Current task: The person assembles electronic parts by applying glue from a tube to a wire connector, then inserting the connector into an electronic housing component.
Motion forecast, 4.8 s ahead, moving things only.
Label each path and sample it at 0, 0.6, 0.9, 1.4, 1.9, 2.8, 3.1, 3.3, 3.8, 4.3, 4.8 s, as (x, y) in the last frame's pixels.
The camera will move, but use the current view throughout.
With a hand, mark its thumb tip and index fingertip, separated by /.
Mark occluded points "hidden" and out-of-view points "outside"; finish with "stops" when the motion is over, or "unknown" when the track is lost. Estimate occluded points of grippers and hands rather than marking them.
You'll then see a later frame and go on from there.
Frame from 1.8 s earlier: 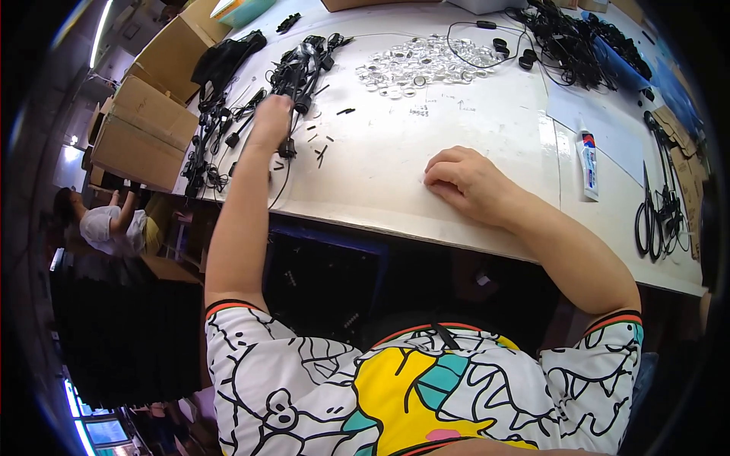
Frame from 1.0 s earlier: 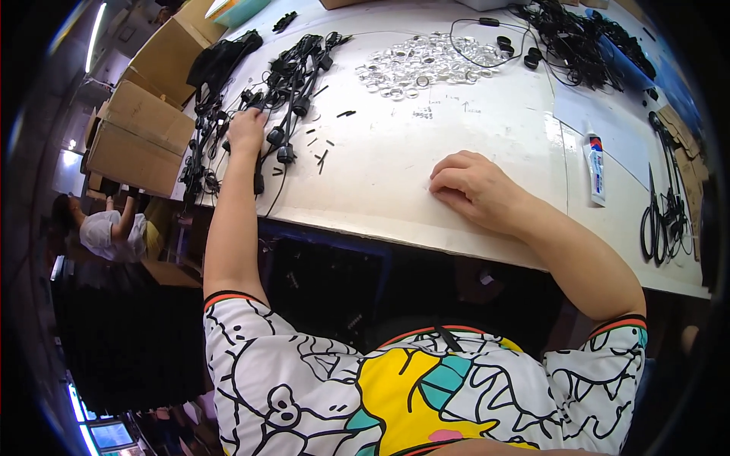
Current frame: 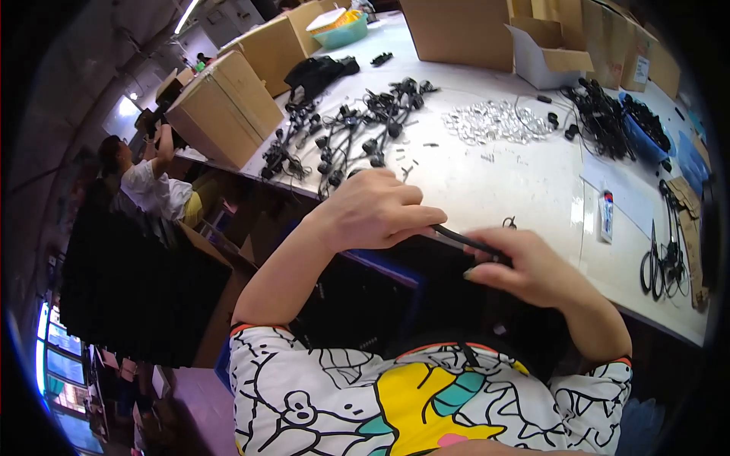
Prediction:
black gooseneck lamp housing with wired connector: (459, 238) (504, 253) (480, 269) (472, 272) (469, 253) (501, 271) (492, 292) (489, 290) (493, 295) (498, 307) (504, 296)
left hand: (420, 232)/(435, 215) (463, 212)/(491, 208) (446, 217)/(465, 199) (448, 229)/(467, 212) (441, 211)/(458, 188) (506, 283)/(514, 266) (493, 307)/(503, 283) (480, 263)/(482, 257) (489, 283)/(491, 283) (490, 302)/(490, 300) (498, 293)/(501, 292)
right hand: (481, 261)/(474, 236) (503, 308)/(501, 311) (492, 318)/(492, 321) (486, 320)/(485, 305) (495, 313)/(495, 308) (513, 268)/(518, 254) (496, 286)/(499, 283) (493, 293)/(497, 291) (500, 294)/(498, 299) (507, 305)/(506, 310) (512, 292)/(506, 294)

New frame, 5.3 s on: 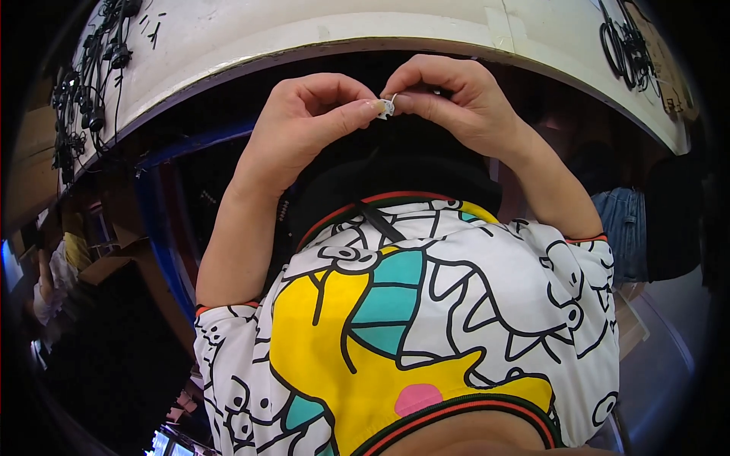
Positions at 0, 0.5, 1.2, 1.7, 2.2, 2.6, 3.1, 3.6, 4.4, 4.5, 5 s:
black gooseneck lamp housing with wired connector: (394, 112) (388, 100) (390, 115) (338, 59) (308, 64) (334, 65) (330, 100) (333, 98) (342, 100) (345, 99) (353, 103)
white glue tube: outside outside outside outside outside (423, 78) (395, 120) (399, 120) (550, 137) (540, 152) (468, 152)
left hand: (372, 106)/(377, 102) (365, 88)/(368, 92) (371, 108)/(367, 89) (340, 56)/(360, 41) (364, 64)/(342, 56) (387, 73)/(380, 53) (379, 110)/(371, 89) (384, 113)/(373, 95) (377, 102)/(377, 99) (398, 107)/(384, 106) (389, 108)/(395, 94)
right hand: (403, 103)/(393, 99) (403, 107)/(401, 97) (386, 109)/(381, 105) (410, 102)/(400, 93) outside (416, 47)/(430, 46) (379, 99)/(396, 93) (385, 98)/(398, 99) (534, 75)/(521, 120) (523, 81)/(511, 131) (443, 85)/(454, 142)

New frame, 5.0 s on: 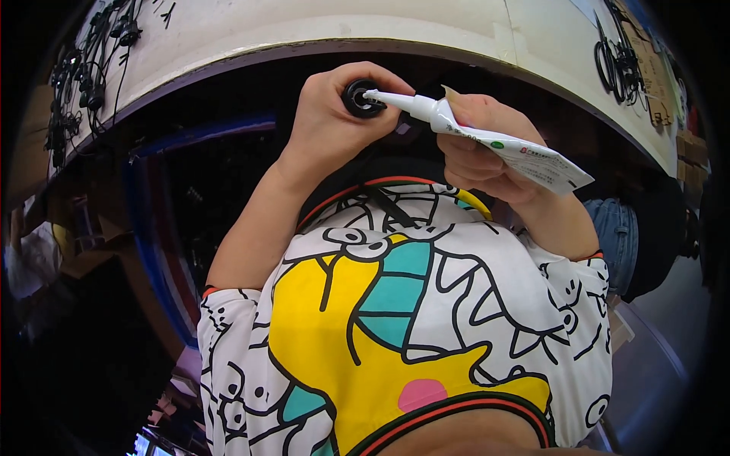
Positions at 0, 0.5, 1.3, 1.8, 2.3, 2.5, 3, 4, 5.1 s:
black gooseneck lamp housing with wired connector: (364, 99) (364, 100) (373, 66) (383, 34) outside outside (368, 47) (357, 71) (344, 60)
white glue tube: (490, 139) (476, 139) (505, 7) outside stops
left hand: (399, 106)/(405, 94) (401, 111)/(406, 93) (396, 96)/(399, 66) (407, 59)/(414, 5) (375, 7)/outside (393, 8)/outside (415, 36)/outside (378, 26)/(400, 24) (338, 27)/(368, 29)
right hand: (456, 86)/(464, 138) (426, 93)/(422, 130) outside outside (379, 140)/(358, 118) (398, 118)/(385, 116) (379, 125)/(374, 119) (380, 122)/(375, 120) (383, 126)/(378, 126)

